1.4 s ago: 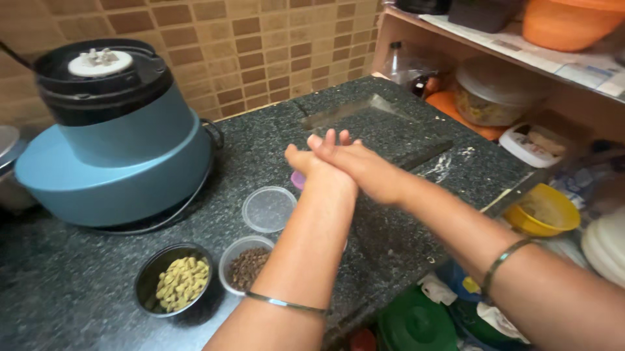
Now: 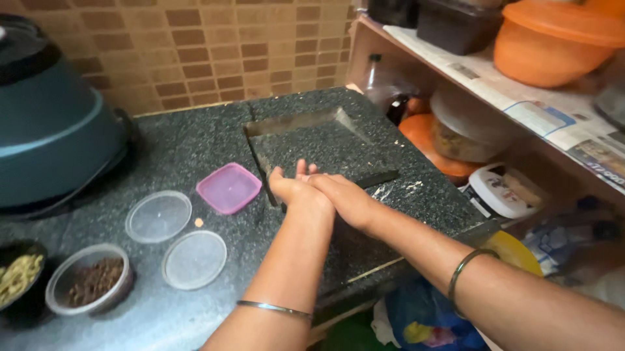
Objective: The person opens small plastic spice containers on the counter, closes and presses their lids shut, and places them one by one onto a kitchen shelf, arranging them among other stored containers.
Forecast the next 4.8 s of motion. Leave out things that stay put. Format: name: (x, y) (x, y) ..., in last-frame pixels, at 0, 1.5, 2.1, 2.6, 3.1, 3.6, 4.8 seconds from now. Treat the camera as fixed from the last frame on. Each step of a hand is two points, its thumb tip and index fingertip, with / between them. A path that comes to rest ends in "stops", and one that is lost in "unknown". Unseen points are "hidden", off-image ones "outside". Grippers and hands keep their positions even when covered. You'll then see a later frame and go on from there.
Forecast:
pink square plastic lid: (229, 188) (240, 169) (240, 182) (195, 186) (370, 156) hidden outside
left hand: (275, 169)/(298, 164) outside outside (60, 177)/(83, 183) (358, 136)/(367, 118) outside outside
right hand: (310, 178)/(296, 187) (200, 220)/(237, 166) (214, 230)/(241, 176) (164, 251)/(192, 170) (391, 166)/(391, 155) outside outside

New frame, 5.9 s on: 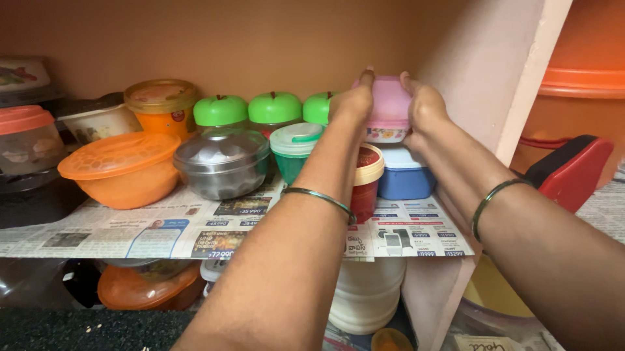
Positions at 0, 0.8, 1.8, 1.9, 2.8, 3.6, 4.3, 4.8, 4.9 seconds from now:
pink square plastic lid: (388, 98) (351, 56) (355, 58) (355, 52) hidden (382, 119) (363, 87) (345, 56) (340, 48)
white floral square container: (387, 133) (350, 94) (357, 90) (354, 85) (388, 132) (379, 137) (339, 69) (337, 71) (340, 81)
left hand: (371, 69)/(352, 100) (280, 47)/(323, 65) (293, 34)/(333, 62) (295, 28)/(329, 60) (370, 109)/(372, 117) (348, 116)/(349, 116) (267, 33)/(301, 52) (271, 39)/(297, 44) (292, 40)/(314, 45)
right hand: (406, 70)/(391, 82) (357, 43)/(338, 61) (351, 104)/(359, 53) (351, 103)/(361, 47) (390, 143)/(380, 109) (384, 138)/(386, 118) (384, 59)/(388, 43) unknown

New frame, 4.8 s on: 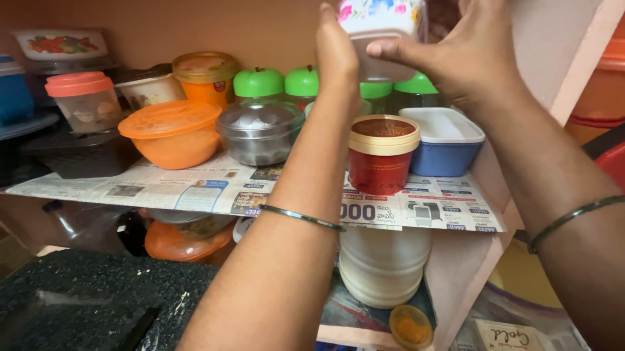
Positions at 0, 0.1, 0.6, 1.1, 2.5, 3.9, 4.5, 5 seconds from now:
pink square plastic lid: (397, 16) (392, 5) outside outside hidden hidden hidden hidden
white floral square container: (383, 34) (388, 42) (412, 43) (420, 18) (427, 112) hidden hidden hidden
left hand: outside/(342, 5) outside/(361, 5) outside/(386, 2) outside/(393, 9) (420, 77)/(402, 79) unknown

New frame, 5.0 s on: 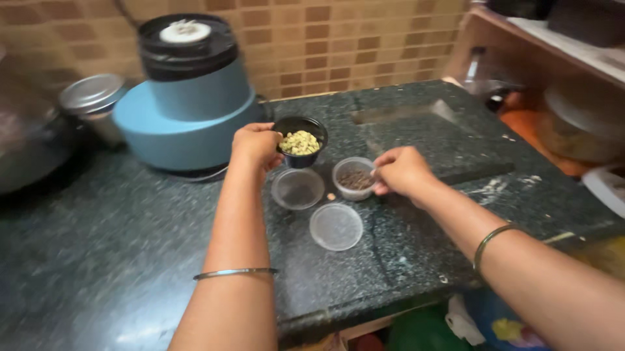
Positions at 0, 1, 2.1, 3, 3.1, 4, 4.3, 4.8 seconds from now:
black cup of cardamom: (298, 142) (617, 96) outside outside stops
clear cup of cloves: (354, 178) (356, 174) (356, 174) (356, 174) (356, 174) (356, 174) (358, 177) (426, 143)
left hand: (279, 137)/(277, 127) (555, 81)/(544, 97) outside outside outside (304, 139)/(302, 154) (324, 171)/(317, 182) (413, 121)/(415, 138)
right hand: (376, 172)/(375, 166) outside outside outside outside (370, 153)/(375, 146) (377, 169)/(383, 156) (465, 134)/(459, 139)

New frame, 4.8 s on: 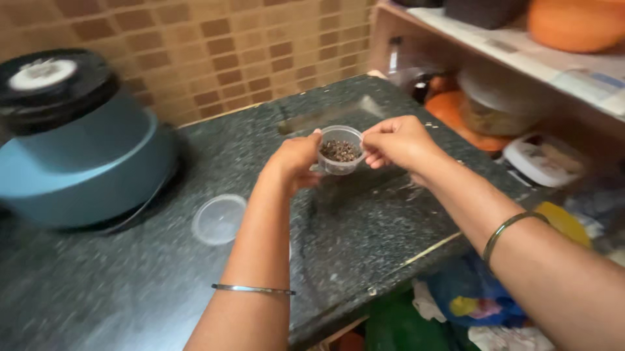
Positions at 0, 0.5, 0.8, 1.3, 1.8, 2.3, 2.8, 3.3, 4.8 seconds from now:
clear cup of cloves: (340, 150) (425, 125) (467, 107) (514, 76) (576, 29) (601, 20) (607, 19) outside outside
left hand: (317, 133)/(325, 148) (406, 99)/(418, 112) (447, 84)/(457, 97) (472, 63)/(487, 79) (531, 42)/(540, 22) (545, 62)/(544, 52) (546, 60)/(549, 43) (542, 60)/(548, 40) outside
right hand: (367, 140)/(363, 145) (430, 142)/(437, 126) (473, 125)/(481, 110) (519, 89)/(532, 76) (576, 43)/(598, 31) (581, 37)/(614, 35) (580, 42)/(620, 38) outside outside

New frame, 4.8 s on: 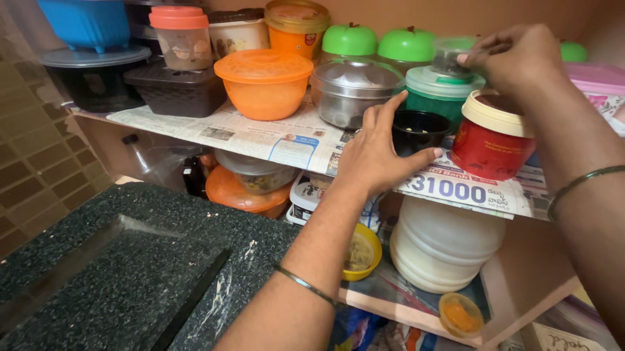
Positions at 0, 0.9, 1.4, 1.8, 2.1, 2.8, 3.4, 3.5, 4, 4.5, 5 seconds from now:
black cup of cardamom: (420, 133) (421, 134) (423, 138) hidden hidden hidden (418, 134) (422, 134) (422, 144) (418, 148) (416, 151)
clear cup of cloves: (454, 57) (603, 62) outside outside outside outside outside outside outside outside hidden
clear round plastic lid: outside outside outside outside outside outside (424, 109) (423, 124) (424, 124) (423, 122) (419, 132)
left hand: (437, 159)/(399, 90) (432, 155)/(400, 90) (407, 144)/(379, 96) (147, 210)/(122, 185) outside outside (440, 159)/(394, 105) (452, 152)/(402, 102) (427, 139)/(407, 108) (404, 113)/(386, 111) (394, 111)/(383, 128)
right hand: (463, 62)/(478, 55) (611, 63)/outside (582, 5)/(564, 27) (182, 133)/(184, 114) outside outside (454, 127)/(434, 102) (456, 143)/(438, 120) (447, 159)/(422, 119) (426, 126)/(426, 115) (425, 113)/(421, 122)

